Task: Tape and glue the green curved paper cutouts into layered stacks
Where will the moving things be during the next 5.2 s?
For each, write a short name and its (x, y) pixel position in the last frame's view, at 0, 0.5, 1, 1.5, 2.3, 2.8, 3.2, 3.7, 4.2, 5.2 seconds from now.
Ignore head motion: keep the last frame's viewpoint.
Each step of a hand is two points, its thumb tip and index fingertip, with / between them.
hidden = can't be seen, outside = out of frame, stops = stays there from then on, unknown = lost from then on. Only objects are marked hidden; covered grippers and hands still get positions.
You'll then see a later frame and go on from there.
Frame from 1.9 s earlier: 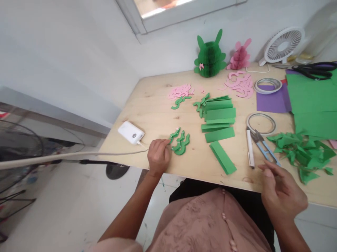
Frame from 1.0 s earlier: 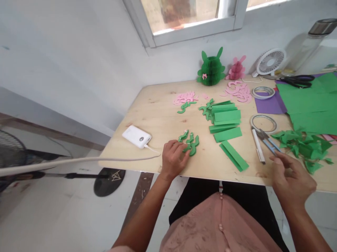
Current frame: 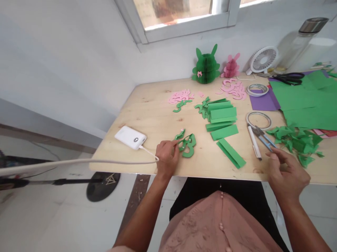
layered stack of green curved cutouts: (182, 139) (176, 136) (181, 140) stops
left hand: (176, 145)/(180, 143) (167, 140)/(167, 137) (182, 151)/(184, 149) (184, 151)/(185, 150) (190, 158)/(190, 157) (190, 158)/(191, 158) (190, 158)/(192, 159) (189, 158)/(191, 159) (188, 157)/(191, 157) (187, 156)/(190, 156)

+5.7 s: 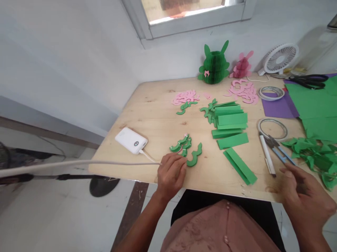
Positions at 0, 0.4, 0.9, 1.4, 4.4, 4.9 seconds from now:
left hand: (184, 165)/(189, 162) (176, 161)/(173, 148) (179, 159)/(176, 143) (181, 159)/(184, 152) unknown
right hand: (287, 174)/(287, 164) (287, 173)/(288, 163) (287, 173)/(289, 164) (286, 173)/(288, 163) (253, 175)/(251, 168) (242, 171)/(241, 163)

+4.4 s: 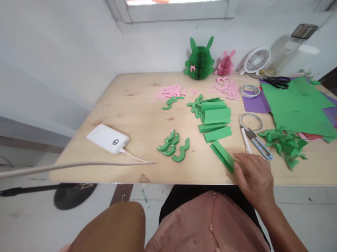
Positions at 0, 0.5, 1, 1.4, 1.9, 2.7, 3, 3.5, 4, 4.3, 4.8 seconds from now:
folded green paper strip: (223, 156) (223, 155) (223, 156) (227, 155) (229, 151) stops
thin white tape roll: (251, 122) (251, 122) (251, 122) (251, 122) (251, 122) (251, 122) (251, 122) (253, 117) (253, 122) (239, 159) (224, 181)
right hand: (236, 164)/(234, 158) (227, 162)/(226, 154) (227, 160)/(226, 148) (230, 158)/(229, 149) (238, 156)/(235, 151) (259, 132)/(258, 130) (252, 129)/(253, 131) (254, 122)/(258, 123) (261, 133)/(261, 133) (256, 166)/(252, 173) (241, 205)/(232, 198)

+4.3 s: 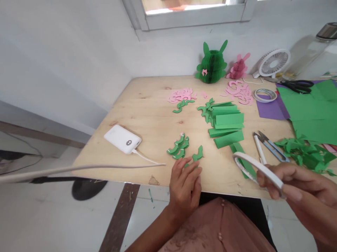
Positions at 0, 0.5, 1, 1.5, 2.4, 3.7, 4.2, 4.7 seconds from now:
thin white tape roll: (258, 173) (240, 194) (234, 168) (234, 166) (233, 167) (229, 160) (227, 168) (227, 168)
left hand: (196, 181)/(204, 174) (247, 217)/(248, 206) (233, 189)/(235, 190) (232, 186)/(236, 188) (231, 188)/(235, 189) (228, 179)/(231, 181) (231, 183)/(238, 174) (231, 185)/(242, 179)
right hand: (277, 182)/(271, 188) (257, 223)/(247, 214) (275, 182)/(271, 165) (262, 180)/(254, 169) (256, 179)/(258, 183) (261, 199)/(261, 203) (266, 194)/(268, 196) (265, 186)/(267, 188)

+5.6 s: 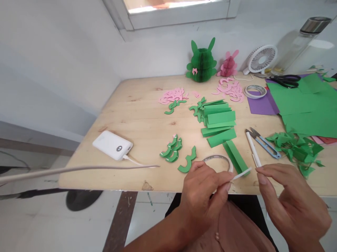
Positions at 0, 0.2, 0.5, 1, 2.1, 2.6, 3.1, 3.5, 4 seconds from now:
thin white tape roll: (217, 169) (214, 167) (216, 167) (215, 169) (211, 171) (210, 171) (211, 172) (213, 174) (213, 174)
blue-handled thread snips: (264, 143) (264, 143) (267, 145) (263, 142) (273, 186) (257, 184) (248, 178) (246, 177) (246, 175)
left hand: (225, 182)/(236, 182) (222, 180)/(233, 179) (222, 181)/(232, 178) (221, 183)/(232, 181) (220, 169)/(224, 167) (219, 170)/(222, 167) (219, 171)/(220, 167) (221, 171)/(222, 169) (222, 172)/(221, 169)
right hand: (261, 178)/(256, 173) (271, 168)/(267, 162) (273, 154)/(270, 149) (262, 143)/(262, 138) (271, 181)/(257, 183) (261, 179)/(242, 181) (252, 176)/(236, 182) (250, 177)/(231, 171) (249, 176)/(231, 172)

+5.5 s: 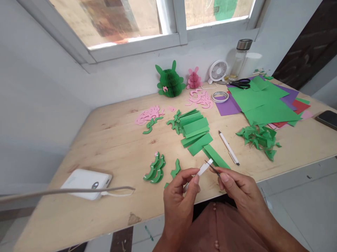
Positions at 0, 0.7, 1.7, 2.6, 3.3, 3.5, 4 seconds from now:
thin white tape roll: (191, 181) (191, 182) (191, 182) (192, 182) (205, 162) (218, 142) (222, 124)
blue-handled thread snips: (217, 174) (218, 174) (218, 174) (225, 168) (249, 163) hidden hidden
small white piece of tape: hidden hidden hidden (216, 156) (243, 149) hidden hidden
left hand: (198, 177)/(200, 174) (199, 177)/(200, 175) (198, 178)/(199, 175) (199, 177)/(199, 172) (211, 163)/(212, 154) (224, 143)/(225, 135) (231, 126)/(234, 117)
right hand: (220, 173)/(213, 182) (220, 174)/(214, 182) (220, 176)/(211, 167) (225, 171)/(216, 163) (249, 168)/(242, 158) unknown

